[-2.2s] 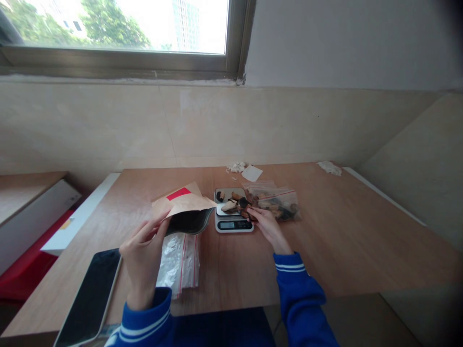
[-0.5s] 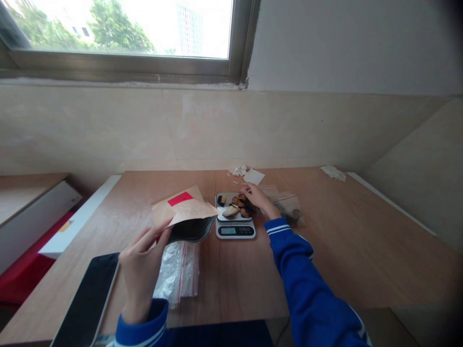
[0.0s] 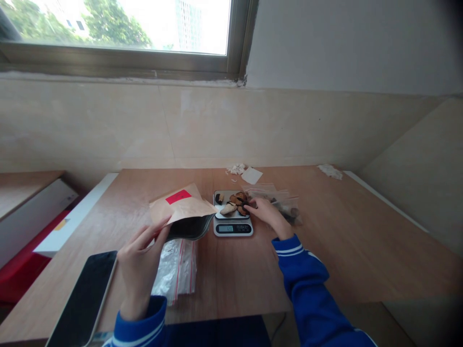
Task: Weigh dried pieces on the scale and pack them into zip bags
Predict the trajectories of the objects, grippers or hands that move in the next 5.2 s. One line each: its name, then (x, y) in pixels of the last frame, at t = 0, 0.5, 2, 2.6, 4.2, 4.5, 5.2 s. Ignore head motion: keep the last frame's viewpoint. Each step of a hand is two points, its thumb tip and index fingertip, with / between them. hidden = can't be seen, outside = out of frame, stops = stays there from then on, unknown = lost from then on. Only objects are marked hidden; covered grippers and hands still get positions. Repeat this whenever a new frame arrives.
round brown dried slice: hidden hidden (254, 207) (249, 215) hidden hidden hidden
left hand: (169, 227)/(167, 217) (169, 228)/(166, 217) (169, 229)/(167, 218) (165, 224)/(163, 217) (179, 239)/(177, 230) (179, 239)/(177, 232) (172, 235)/(170, 228)
right hand: (246, 207)/(248, 206) (248, 208)/(250, 211) (252, 199)/(245, 197) (248, 207)/(244, 200) (183, 222)/(175, 217) (180, 224)/(172, 219) (187, 240)/(177, 239)

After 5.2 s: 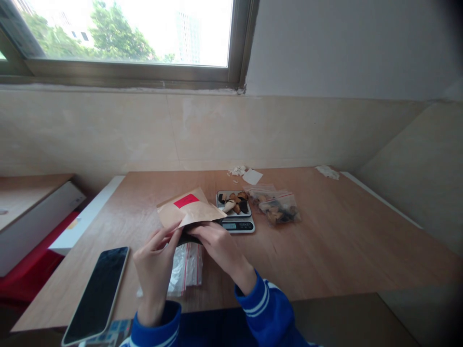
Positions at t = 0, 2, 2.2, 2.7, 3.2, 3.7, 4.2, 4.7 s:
kraft paper pouch with red label: (189, 210) (175, 183) stops
clear zip bag with red seal: (181, 265) (181, 265) (181, 265) (182, 241) (231, 220) (219, 206) (215, 216) (217, 219)
left hand: (181, 229)/(178, 223) (161, 206)/(152, 206) (180, 233)/(175, 240) (196, 240)/(192, 249) (205, 222)/(203, 234) (199, 212)/(200, 224) (195, 218)/(198, 232) (198, 219)/(200, 233)
right hand: (195, 234)/(185, 233) (258, 221)/(252, 220) (257, 221)/(251, 220) (254, 222)/(249, 222) (245, 221)/(246, 233) (234, 205)/(241, 196) (228, 209)/(231, 199) (237, 206)/(232, 201)

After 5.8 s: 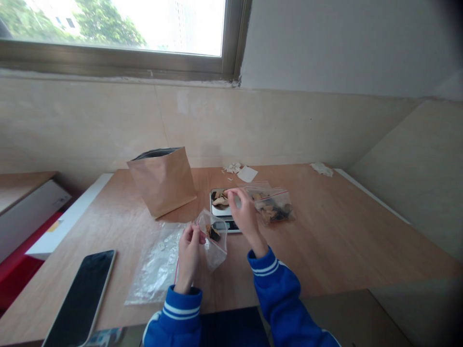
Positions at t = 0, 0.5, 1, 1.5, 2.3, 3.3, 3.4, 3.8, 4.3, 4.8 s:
bunch of pale and dark dried slices: (221, 200) (221, 200) (221, 200) (218, 199) (222, 201) (230, 198) (230, 197) (213, 225) (209, 240) (207, 239)
left hand: (200, 225)/(200, 236) (198, 228)/(199, 241) (200, 228)/(201, 240) (198, 229)/(197, 241) (197, 231)/(197, 242) (198, 231)/(198, 243) (198, 230)/(199, 242) (196, 231)/(197, 242) (197, 231)/(197, 241) (193, 231)/(193, 242)
right hand: (231, 194)/(226, 196) (243, 199)/(240, 194) (226, 207)/(219, 202) (213, 205)/(212, 194) (216, 206)/(219, 201) (224, 197)/(228, 198) (222, 195)/(225, 198) (205, 207)/(207, 212) (206, 217)/(209, 224) (228, 254)/(223, 247)

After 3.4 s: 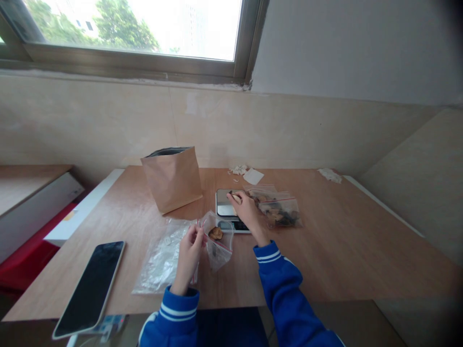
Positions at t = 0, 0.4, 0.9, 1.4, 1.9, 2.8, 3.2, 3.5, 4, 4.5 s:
clear zip bag with red seal: (218, 240) (217, 240) (216, 241) (214, 239) (213, 239) (218, 237) (227, 239) (228, 237) stops
bunch of dried brown slices: (216, 234) (215, 234) (216, 236) (213, 236) (213, 236) (218, 236) (226, 242) stops
bunch of pale and dark dried slices: (236, 198) (220, 223) (215, 237) (213, 236) (212, 238) (218, 237) (228, 243) (232, 242) stops
tan dried slice: hidden (234, 249) (234, 249) (232, 249) (238, 227) hidden hidden hidden hidden hidden
left hand: (205, 227)/(204, 239) (203, 228)/(203, 239) (203, 227)/(203, 238) (200, 227)/(199, 239) (198, 228)/(197, 239) (204, 229)/(207, 236) (204, 228)/(200, 222) (211, 222)/(217, 223) (209, 215)/(211, 224) (207, 216)/(208, 220)
right hand: (229, 195)/(231, 198) (213, 205)/(214, 210) (213, 215)/(215, 222) (232, 253)/(227, 245) (240, 232)/(230, 225) (215, 253)/(235, 221) (241, 229)/(233, 226) (247, 223)/(234, 220) (241, 227)/(235, 224) (244, 224)/(243, 224)

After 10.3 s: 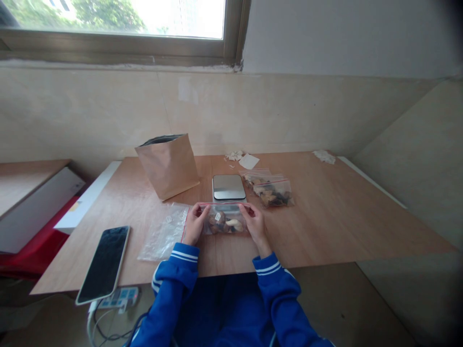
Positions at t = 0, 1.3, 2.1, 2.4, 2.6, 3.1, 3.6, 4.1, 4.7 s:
right hand: (241, 206)/(238, 205) (238, 207)/(237, 207) (238, 206)/(238, 207) (238, 206)/(238, 207) (239, 206)/(237, 207) (239, 207)/(237, 208) (234, 210)/(233, 210) stops

